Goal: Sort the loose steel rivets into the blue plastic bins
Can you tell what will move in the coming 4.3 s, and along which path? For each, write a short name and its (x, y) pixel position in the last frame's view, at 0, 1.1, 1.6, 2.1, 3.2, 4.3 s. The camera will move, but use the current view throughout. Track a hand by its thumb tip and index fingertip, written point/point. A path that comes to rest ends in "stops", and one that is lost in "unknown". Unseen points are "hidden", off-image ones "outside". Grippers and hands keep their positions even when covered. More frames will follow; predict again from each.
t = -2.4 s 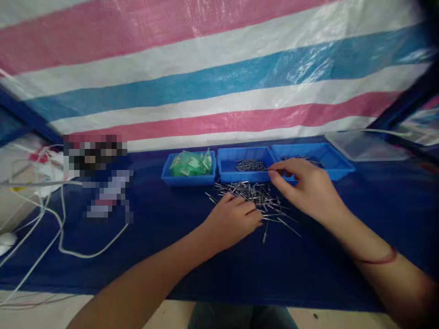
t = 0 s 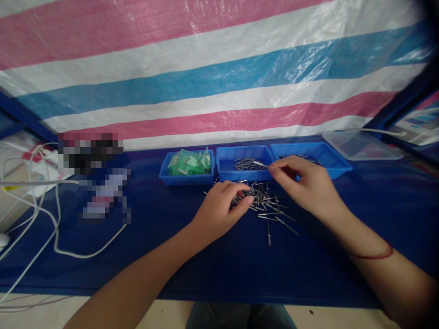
left hand: (252, 200)/(251, 192) (247, 195)/(251, 190) (249, 195)/(250, 189) (249, 195)/(246, 194) (269, 232)/(283, 227) (264, 219)/(263, 220)
right hand: (272, 171)/(269, 172) (267, 179)/(261, 177) (253, 185)/(252, 187) (255, 190)/(249, 190) (276, 167)/(274, 162) (264, 180)/(260, 179)

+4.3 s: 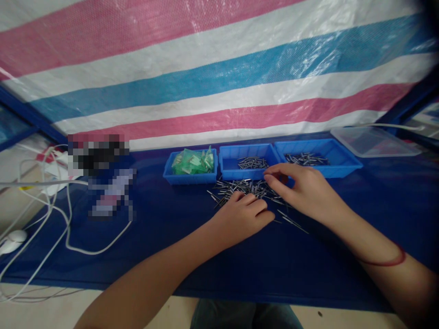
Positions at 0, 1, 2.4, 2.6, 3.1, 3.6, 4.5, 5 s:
steel rivet: hidden hidden hidden hidden (250, 185) (252, 187) (273, 159) hidden
left hand: (268, 218)/(267, 218) (253, 193)/(253, 192) (266, 222)/(255, 213) (262, 218)/(252, 216) (250, 191)/(247, 193) (253, 195)/(251, 195) (258, 199)/(254, 189) (261, 212)/(254, 205)
right hand: (268, 178)/(264, 177) (255, 186)/(254, 186) (311, 145)/(305, 154) (293, 155)/(290, 158) (255, 188)/(252, 188) (256, 189)/(253, 191) (280, 168)/(276, 169) (287, 161)/(284, 160)

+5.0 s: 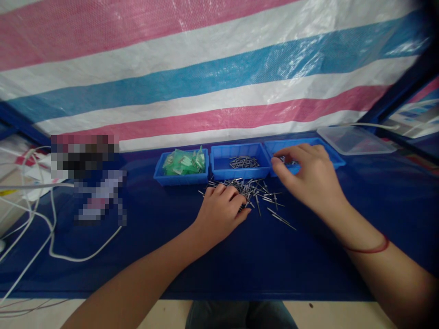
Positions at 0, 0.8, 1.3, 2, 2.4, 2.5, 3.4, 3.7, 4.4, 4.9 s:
steel rivet: hidden hidden (240, 188) (239, 187) (241, 186) (257, 165) hidden hidden hidden hidden
left hand: (250, 211)/(244, 205) (246, 202)/(242, 198) (242, 194)/(242, 192) (240, 192)/(241, 188) (243, 195)/(240, 186) (248, 204)/(244, 189) (243, 206)/(240, 204) (241, 205)/(240, 204) (237, 189)/(239, 187) (237, 189)/(238, 188)
right hand: (274, 161)/(272, 160) (250, 196)/(249, 198) (243, 190)/(245, 190) (247, 191)/(246, 193) (249, 187)/(245, 186) (262, 173)/(259, 171) (267, 167)/(265, 167) (258, 175)/(255, 176) (238, 198)/(234, 199) (237, 198)/(232, 198)

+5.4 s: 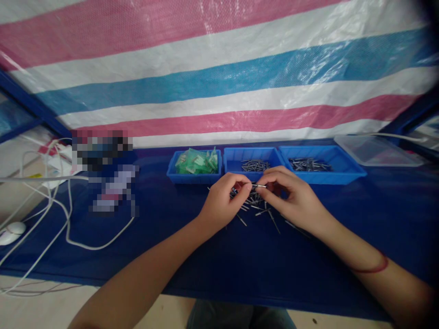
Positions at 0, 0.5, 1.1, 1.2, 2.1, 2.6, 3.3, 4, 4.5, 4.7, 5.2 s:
steel rivet: hidden hidden hidden hidden hidden (261, 189) (258, 188) (261, 180) hidden hidden hidden
left hand: (250, 187)/(251, 188) (252, 188)/(252, 193) (271, 224)/(275, 209) (281, 234)/(295, 221) (267, 209)/(262, 207) (260, 197)/(262, 197) (262, 197)/(263, 195) (260, 195)/(256, 186) (261, 214)/(264, 210) (261, 212)/(259, 211) (251, 191)/(251, 193)
right hand: (260, 191)/(258, 188) (263, 189)/(262, 191) (314, 152)/(310, 149) (300, 159)/(299, 153) (279, 173)/(276, 174) (261, 186)/(260, 188) (261, 189)/(259, 192) (270, 186)/(267, 187) (321, 156)/(323, 154) (312, 157)/(315, 154) (268, 193)/(265, 183)

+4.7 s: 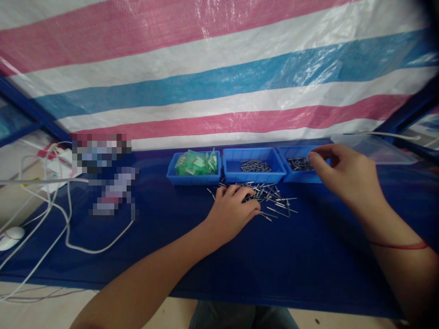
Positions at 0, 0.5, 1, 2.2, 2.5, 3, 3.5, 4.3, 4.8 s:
steel rivet: hidden (251, 186) (257, 186) (256, 185) (268, 170) hidden hidden hidden hidden
left hand: (260, 212)/(258, 211) (250, 191)/(250, 193) (254, 192)/(253, 192) (251, 189)/(252, 188) (257, 198)/(256, 189) (265, 223)/(264, 203) (257, 206)/(254, 205) (255, 194)/(254, 191) (255, 193)/(252, 190)
right hand: (309, 157)/(311, 154) (267, 193)/(264, 183) (262, 190)/(259, 187) (260, 191)/(261, 189) (276, 174)/(277, 175) (304, 157)/(300, 154) (270, 186)/(266, 189) (258, 190)/(257, 191) (260, 191)/(255, 192)

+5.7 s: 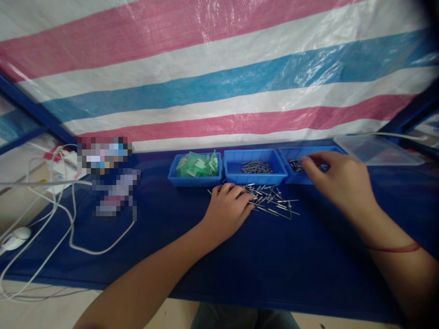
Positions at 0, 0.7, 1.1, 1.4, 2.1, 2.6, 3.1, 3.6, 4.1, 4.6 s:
steel rivet: hidden hidden hidden (254, 193) (254, 189) (255, 188) (262, 185) hidden hidden hidden
left hand: (253, 206)/(255, 200) (255, 204)/(249, 201) (253, 204)/(248, 203) (254, 197)/(253, 197) (256, 192)/(249, 187) (255, 191)/(253, 189) (257, 196)/(253, 185) (247, 204)/(250, 197) (250, 194)/(248, 195) (256, 196)/(256, 194)
right hand: (304, 160)/(302, 162) (267, 199)/(263, 200) (263, 204)/(258, 200) (258, 199)/(255, 199) (258, 194)/(254, 196) (258, 196)/(254, 197) (269, 185)/(268, 191) (310, 155)/(306, 150) (270, 189)/(265, 187) (260, 190)/(258, 191)

